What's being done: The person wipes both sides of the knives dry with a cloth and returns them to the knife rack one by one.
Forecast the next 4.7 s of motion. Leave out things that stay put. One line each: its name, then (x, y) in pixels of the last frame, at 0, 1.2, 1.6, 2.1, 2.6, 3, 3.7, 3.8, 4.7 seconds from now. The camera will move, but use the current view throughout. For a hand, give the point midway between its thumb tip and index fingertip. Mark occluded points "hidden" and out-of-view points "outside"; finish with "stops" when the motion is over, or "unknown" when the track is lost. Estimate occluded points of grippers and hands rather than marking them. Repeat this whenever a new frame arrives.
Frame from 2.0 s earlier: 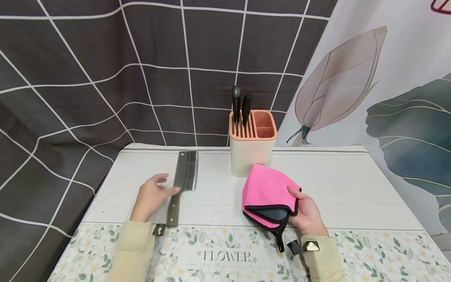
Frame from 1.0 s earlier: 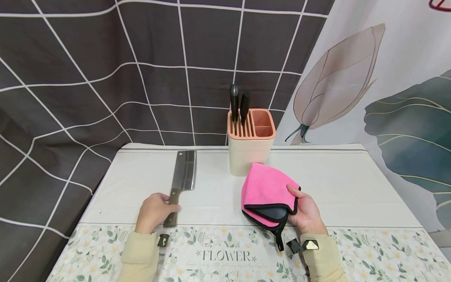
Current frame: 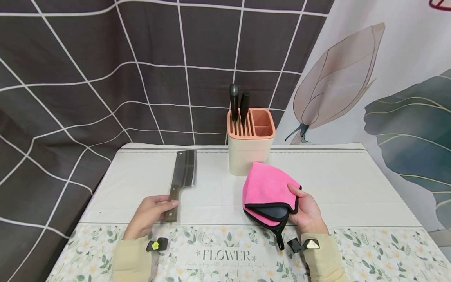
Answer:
steel cleaver with wooden handle: (183, 177) (189, 183) (190, 187) (194, 195) (210, 201) (221, 198) (225, 199) (223, 201) (220, 198)
pink cloth with black trim: (270, 195) (275, 192) (276, 191) (277, 187) (276, 184) (268, 183) (242, 191) (241, 191) (249, 191)
left hand: (175, 201) (162, 201) (158, 202) (162, 204) (179, 204) (193, 202) (201, 201) (201, 200) (198, 197)
right hand: (289, 184) (292, 181) (295, 180) (296, 177) (291, 175) (279, 178) (247, 198) (244, 202) (245, 205)

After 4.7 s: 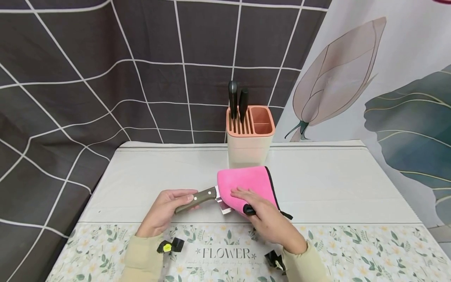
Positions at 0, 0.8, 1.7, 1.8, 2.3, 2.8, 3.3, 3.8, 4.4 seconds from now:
steel cleaver with wooden handle: (220, 196) (223, 193) (224, 195) (225, 195) (224, 197) (206, 196) (220, 193) (226, 194) (224, 191)
pink cloth with black trim: (248, 189) (267, 184) (270, 180) (266, 181) (241, 190) (238, 191) (248, 190) (266, 185) (291, 181)
right hand: (245, 203) (264, 193) (281, 177) (278, 178) (253, 195) (234, 208) (246, 202) (266, 191) (306, 171)

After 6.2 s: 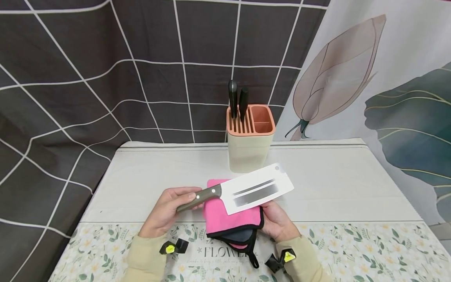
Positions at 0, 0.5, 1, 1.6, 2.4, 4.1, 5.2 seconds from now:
steel cleaver with wooden handle: (236, 192) (234, 191) (230, 190) (227, 188) (230, 188) (230, 188) (225, 183)
pink cloth with black trim: hidden hidden (258, 202) (275, 194) hidden hidden (276, 192)
left hand: (200, 193) (200, 193) (196, 192) (194, 191) (193, 193) (195, 191) (187, 187)

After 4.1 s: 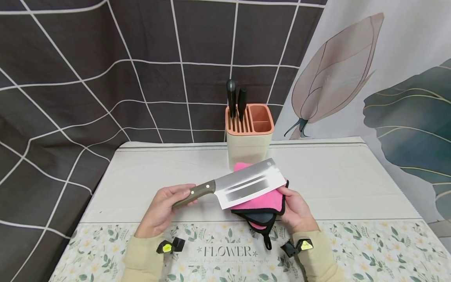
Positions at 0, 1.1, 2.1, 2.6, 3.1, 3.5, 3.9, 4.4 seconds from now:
steel cleaver with wooden handle: (230, 187) (225, 183) (214, 174) (207, 156) (211, 122) (217, 104) (228, 96) hidden
pink cloth with black trim: hidden (275, 191) (275, 190) (289, 183) (304, 177) (313, 168) (322, 153) hidden
left hand: (195, 190) (187, 187) (174, 169) (164, 145) (167, 99) (184, 75) (208, 65) unknown

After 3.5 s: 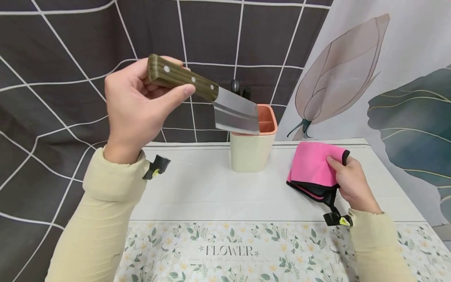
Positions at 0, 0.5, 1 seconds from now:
steel cleaver with wooden handle: (222, 104) (233, 96) hidden
pink cloth with black trim: (316, 169) (325, 154) hidden
left hand: (190, 75) (213, 65) unknown
right hand: (329, 155) (343, 142) unknown

